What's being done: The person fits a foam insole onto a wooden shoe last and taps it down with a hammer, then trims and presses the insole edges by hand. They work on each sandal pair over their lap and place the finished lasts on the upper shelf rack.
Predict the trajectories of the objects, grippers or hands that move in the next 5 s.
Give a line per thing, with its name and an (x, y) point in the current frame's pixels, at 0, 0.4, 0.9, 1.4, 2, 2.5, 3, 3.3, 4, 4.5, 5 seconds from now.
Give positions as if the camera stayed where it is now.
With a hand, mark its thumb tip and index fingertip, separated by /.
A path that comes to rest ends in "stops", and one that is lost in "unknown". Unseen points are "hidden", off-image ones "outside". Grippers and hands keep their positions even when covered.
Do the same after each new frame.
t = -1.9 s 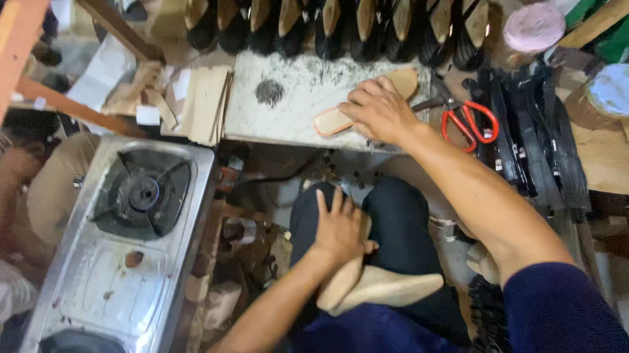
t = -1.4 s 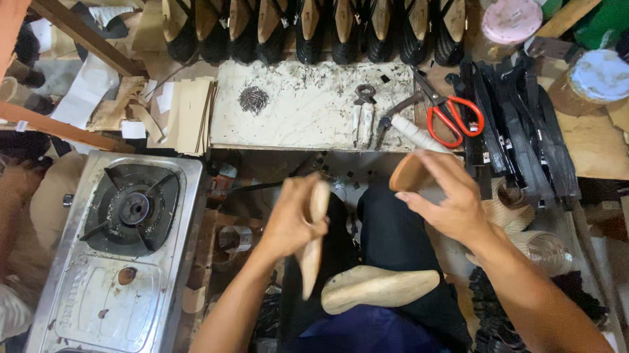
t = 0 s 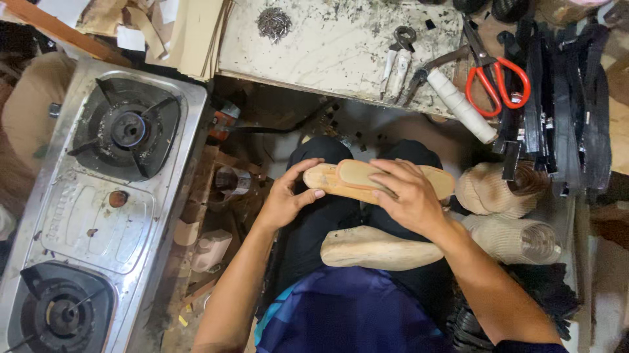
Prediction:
tan foam insole with orange edge: (395, 178) (372, 175) (370, 178) (354, 201) (343, 216) (365, 188) (372, 184) (366, 180) (368, 185) (371, 181) (371, 180)
wooden shoe last: (366, 186) (361, 181) (363, 184) (355, 183) (345, 198) (360, 176) (369, 169) (361, 166) (362, 173) (368, 184) (367, 182)
left hand: (322, 194)/(319, 162) (323, 190)/(317, 154) (326, 187)/(317, 156) (301, 197)/(300, 180) (285, 209)/(290, 189) (323, 182)/(320, 171) (331, 175)/(327, 166) (329, 172)/(324, 163) (330, 176)/(327, 167) (332, 174)/(328, 166) (331, 171)/(328, 163)
right hand: (375, 194)/(374, 177) (349, 192)/(346, 175) (349, 195)/(345, 178) (406, 204)/(424, 167) (389, 221)/(401, 188) (413, 171)/(422, 149) (293, 53)/(291, 43) (276, 31)/(277, 29) (342, 126)/(337, 127) (345, 168)/(347, 167) (344, 164)/(346, 163)

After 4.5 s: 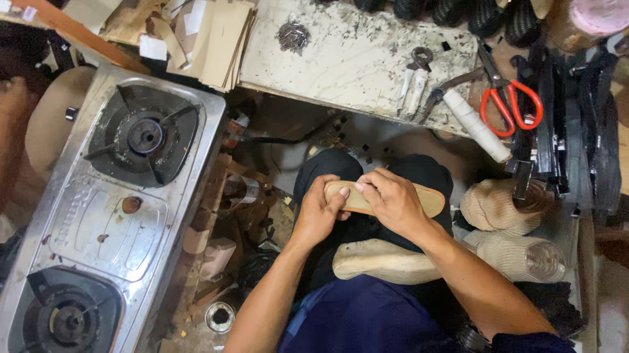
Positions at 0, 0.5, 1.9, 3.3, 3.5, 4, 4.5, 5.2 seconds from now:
tan foam insole with orange edge: (384, 199) (384, 198) (377, 196) (382, 202) (374, 198) (399, 210) (392, 208) (333, 171)
wooden shoe last: (381, 201) (381, 200) (375, 197) (381, 199) (373, 199) (396, 205) (392, 204) (329, 171)
hammer with white wrapped handle: (469, 118) (469, 118) (448, 169) (471, 117) (471, 118) (479, 130) stops
left hand: (345, 190)/(341, 181) (345, 187)/(341, 179) (343, 187)/(339, 180) (338, 192)/(336, 183) (322, 200)/(322, 189) (359, 224)/(359, 196) (390, 193)/(391, 169) (333, 146)/(331, 132)
right hand: (360, 185)/(362, 184) (359, 182)/(361, 181) (434, 181)/(435, 166) (469, 141)/(476, 114) (471, 143)/(481, 123) (417, 202)/(434, 169) (399, 194)/(408, 165) (390, 285)/(373, 247)

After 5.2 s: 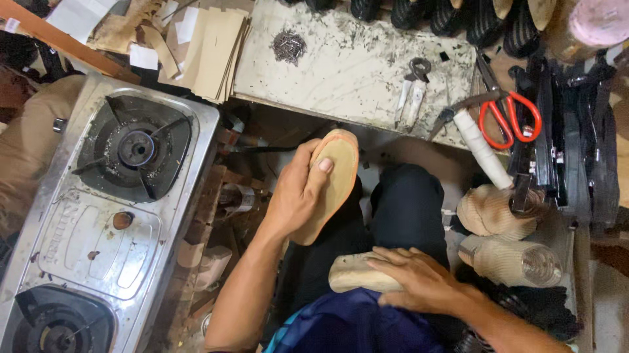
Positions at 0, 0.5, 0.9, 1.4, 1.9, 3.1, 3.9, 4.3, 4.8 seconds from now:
tan foam insole with orange edge: (328, 186) hidden hidden hidden hidden (368, 225) (368, 235) stops
wooden shoe last: (324, 186) (351, 232) (353, 232) (352, 232) (351, 231) (366, 228) (366, 238) stops
wooden shoe last: (378, 275) (414, 307) (404, 297) stops
left hand: (328, 161)/(326, 146) (413, 237)/(404, 223) (420, 232)/(406, 225) (412, 233)/(408, 222) (411, 235)/(407, 219) (387, 189)/(385, 183) (394, 213)/(394, 198) (393, 212)/(392, 208) (394, 209)/(390, 206)
right hand: (388, 297)/(370, 258) (424, 299)/(413, 278) (328, 88)/(327, 76) (293, 44)/(298, 45) (288, 49)/(289, 44) (432, 169)/(425, 161) (400, 207)/(396, 204) (409, 198)/(416, 189) (477, 175)/(487, 149)

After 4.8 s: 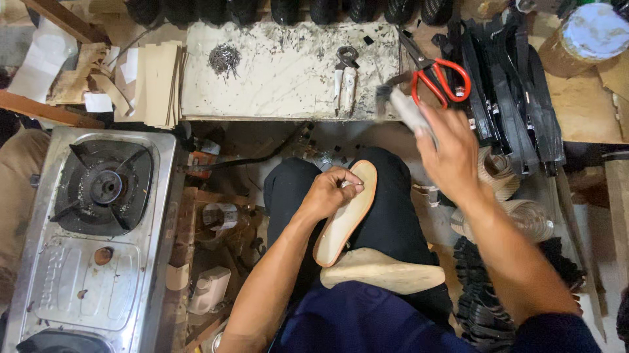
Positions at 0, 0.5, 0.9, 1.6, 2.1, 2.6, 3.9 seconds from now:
tan foam insole with orange edge: (347, 215) (347, 216) (347, 213) (352, 208) (351, 194) (377, 172) outside
wooden shoe last: (345, 218) (347, 220) (347, 217) (350, 211) (349, 196) (376, 171) outside
hammer with white wrapped handle: (411, 113) (420, 210) (433, 210) (412, 148) (409, 80) stops
left hand: (361, 188)/(358, 187) (361, 189)/(358, 186) (362, 199)/(357, 180) (362, 195)/(348, 172) (352, 188)/(345, 157) (325, 217)/(328, 190) outside
right hand: (421, 137)/(422, 109) (411, 225)/(409, 214) (420, 224)/(418, 210) (407, 163)/(411, 137) (380, 126)/(380, 99) (416, 134)/(417, 114) (373, 201)/(369, 189)

